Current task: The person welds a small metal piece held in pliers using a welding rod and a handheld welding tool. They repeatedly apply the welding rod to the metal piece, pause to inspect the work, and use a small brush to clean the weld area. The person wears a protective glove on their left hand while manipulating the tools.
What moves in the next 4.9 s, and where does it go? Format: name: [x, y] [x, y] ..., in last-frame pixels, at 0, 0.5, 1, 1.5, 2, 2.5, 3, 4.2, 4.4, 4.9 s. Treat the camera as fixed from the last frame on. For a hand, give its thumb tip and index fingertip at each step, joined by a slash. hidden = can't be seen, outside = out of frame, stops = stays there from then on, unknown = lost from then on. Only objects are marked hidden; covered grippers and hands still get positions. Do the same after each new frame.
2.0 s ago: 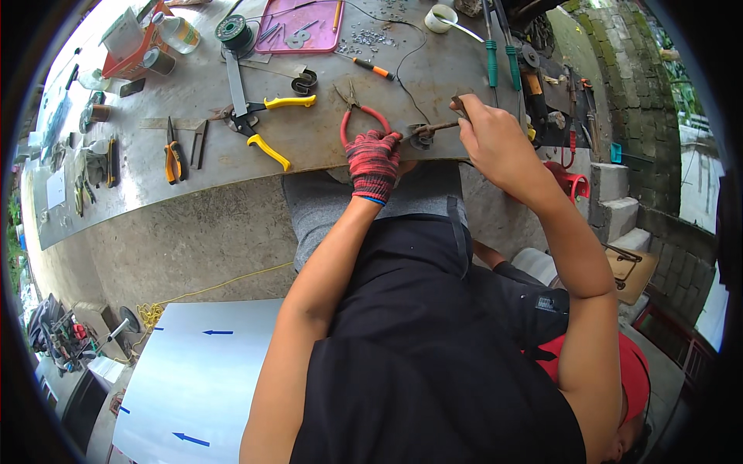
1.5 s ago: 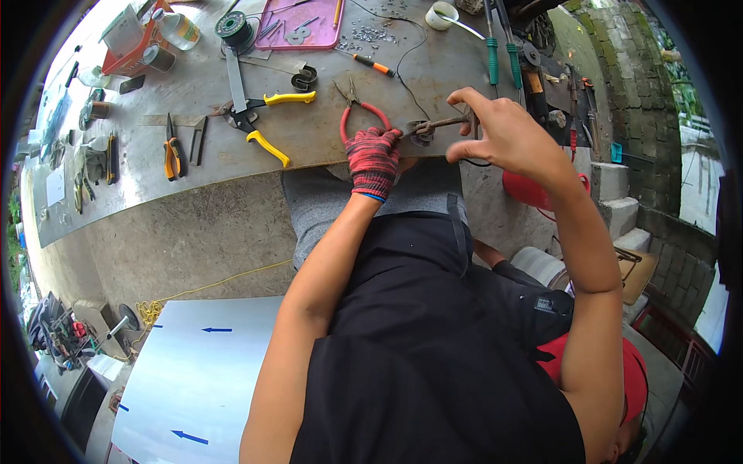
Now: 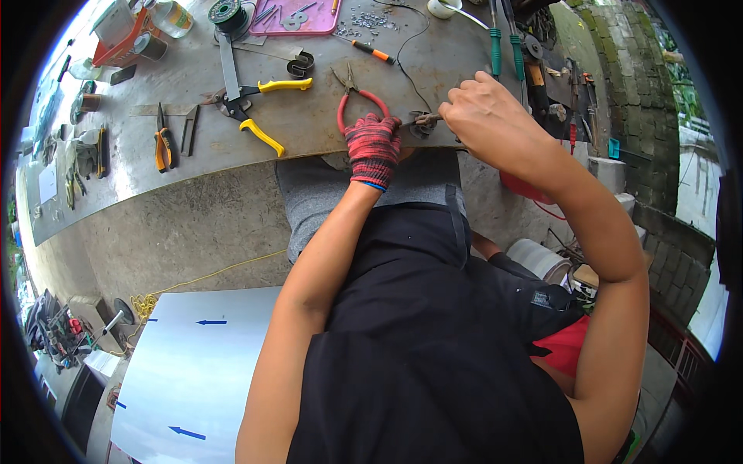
left hand: [394, 134]/[395, 123] [425, 149]/[395, 117] [425, 143]/[400, 122] [424, 144]/[402, 125] [423, 144]/[402, 126] [421, 148]/[403, 128] [421, 147]/[400, 124] [419, 156]/[398, 138] [418, 153]/[398, 135] [416, 149]/[400, 123]
right hand: [459, 121]/[462, 125] [463, 118]/[463, 120] [468, 122]/[468, 119] [472, 123]/[469, 119] [468, 121]/[468, 117] [476, 125]/[468, 119] [475, 126]/[468, 120] [471, 143]/[473, 135] [466, 137]/[470, 128] [466, 132]/[466, 129]

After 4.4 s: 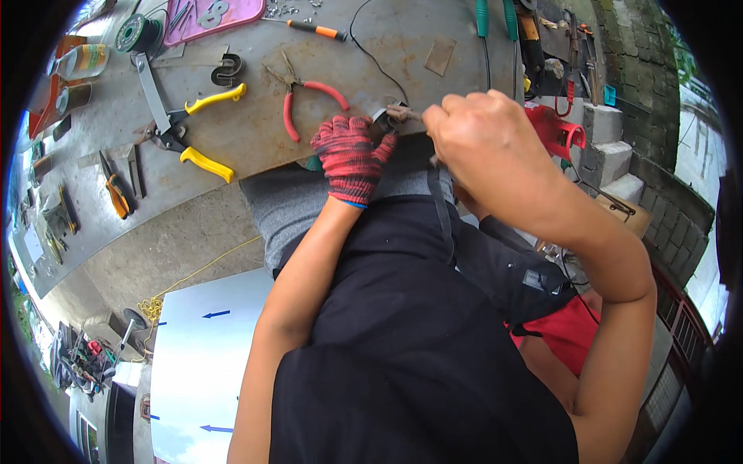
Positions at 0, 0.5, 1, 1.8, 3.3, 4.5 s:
left hand: [390, 138]/[364, 121] [388, 134]/[366, 105] [384, 133]/[371, 100] [385, 130]/[373, 103] [381, 129]/[373, 105] [375, 127]/[374, 99]
right hand: [444, 142]/[449, 132] [443, 136]/[444, 132] [448, 129]/[443, 125] [456, 122]/[445, 114] [444, 113]/[434, 104] [452, 126]/[439, 119]

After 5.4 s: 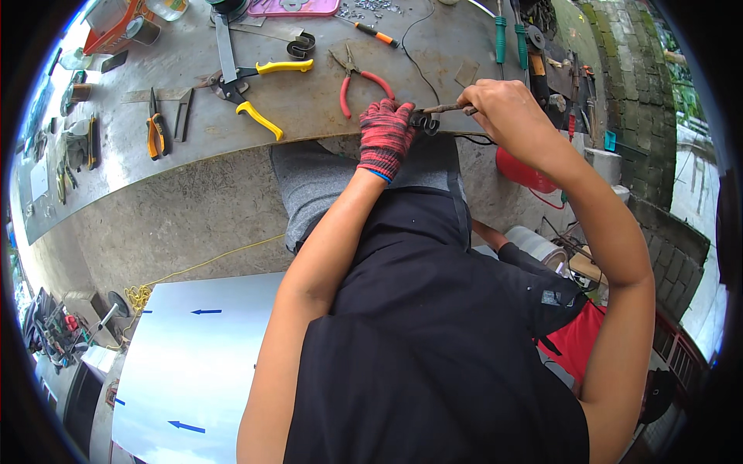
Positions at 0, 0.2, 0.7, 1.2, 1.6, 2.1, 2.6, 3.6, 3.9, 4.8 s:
right hand: [475, 110]/[468, 101] [474, 109]/[469, 100] [475, 124]/[472, 122] [473, 121]/[471, 119] [474, 115]/[471, 114] [474, 113]/[466, 108] [475, 115]/[466, 107] [467, 112]/[465, 110] [476, 108]/[470, 106] [478, 108]/[470, 106]

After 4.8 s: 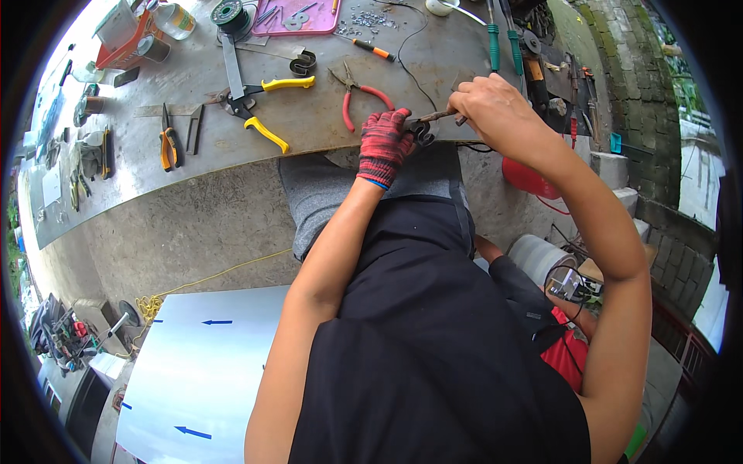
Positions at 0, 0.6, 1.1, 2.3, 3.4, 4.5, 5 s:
rusty T-handle bending tool: [441, 114] [437, 114] [436, 116] [461, 62] [337, 66] stops
S-shaped metal letter piece: [419, 131] [422, 132] [421, 131] [417, 123] [388, 125] [440, 140] [436, 149]
left hand: [409, 138]/[407, 113] [412, 137]/[405, 122] [413, 136]/[406, 126] [411, 135]/[401, 111] [380, 137]/[377, 115] [437, 177]/[409, 116] [438, 184]/[421, 143]
right hand: [471, 114]/[463, 113] [469, 113]/[459, 112] [465, 113]/[460, 106] [502, 85]/[481, 70] [371, 77]/[348, 67] [455, 147]/[463, 138] [451, 155]/[454, 147]

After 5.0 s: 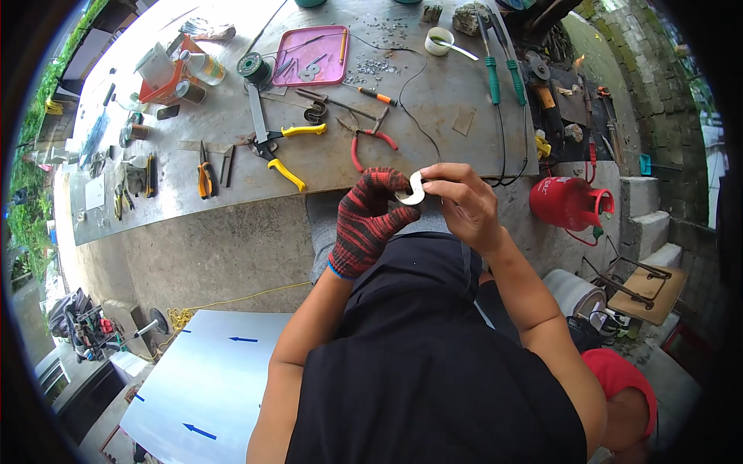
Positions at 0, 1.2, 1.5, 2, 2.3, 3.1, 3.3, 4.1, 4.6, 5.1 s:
S-shaped metal letter piece: [414, 188] [422, 166] [424, 158] [419, 162] stops
left hand: [417, 219]/[401, 183] [412, 171]/[407, 156] [413, 165]/[407, 153] [409, 164]/[407, 155] [410, 164]/[406, 156] [405, 165]/[404, 155] [407, 167]/[403, 159] [410, 173]/[406, 170] stops
right hand: [434, 192]/[427, 185] [425, 165]/[436, 150] [424, 161]/[432, 147] [421, 173]/[425, 142] [421, 170]/[424, 144] [422, 175]/[419, 147] [422, 175]/[420, 148] [425, 178]/[426, 152] [425, 180]/[421, 153] [426, 179]/[419, 156]

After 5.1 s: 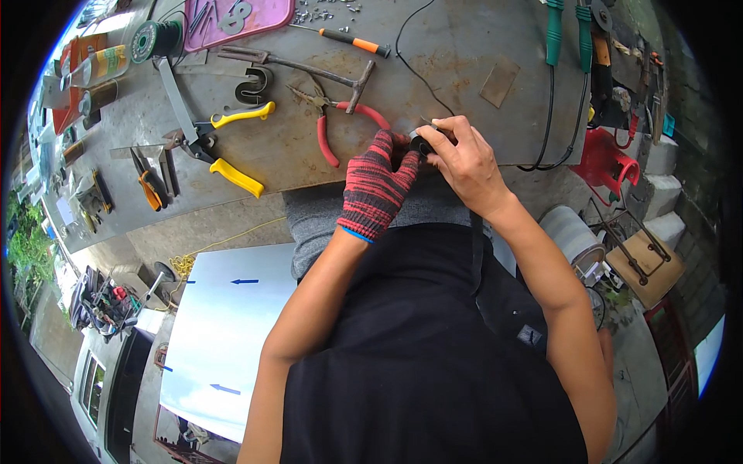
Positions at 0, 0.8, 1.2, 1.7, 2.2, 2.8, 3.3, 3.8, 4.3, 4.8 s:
left hand: [417, 156]/[402, 141] [424, 161]/[407, 133] [415, 152]/[399, 140] [411, 153]/[401, 146] [411, 152]/[402, 148] [407, 143]/[397, 142] [405, 151]/[397, 149] stops
right hand: [432, 158]/[424, 132] [437, 154]/[420, 129] [432, 155]/[420, 133] [432, 156]/[418, 134] [430, 157]/[418, 134] [432, 161]/[418, 132] [429, 175]/[426, 137] [434, 169]/[418, 137] stops

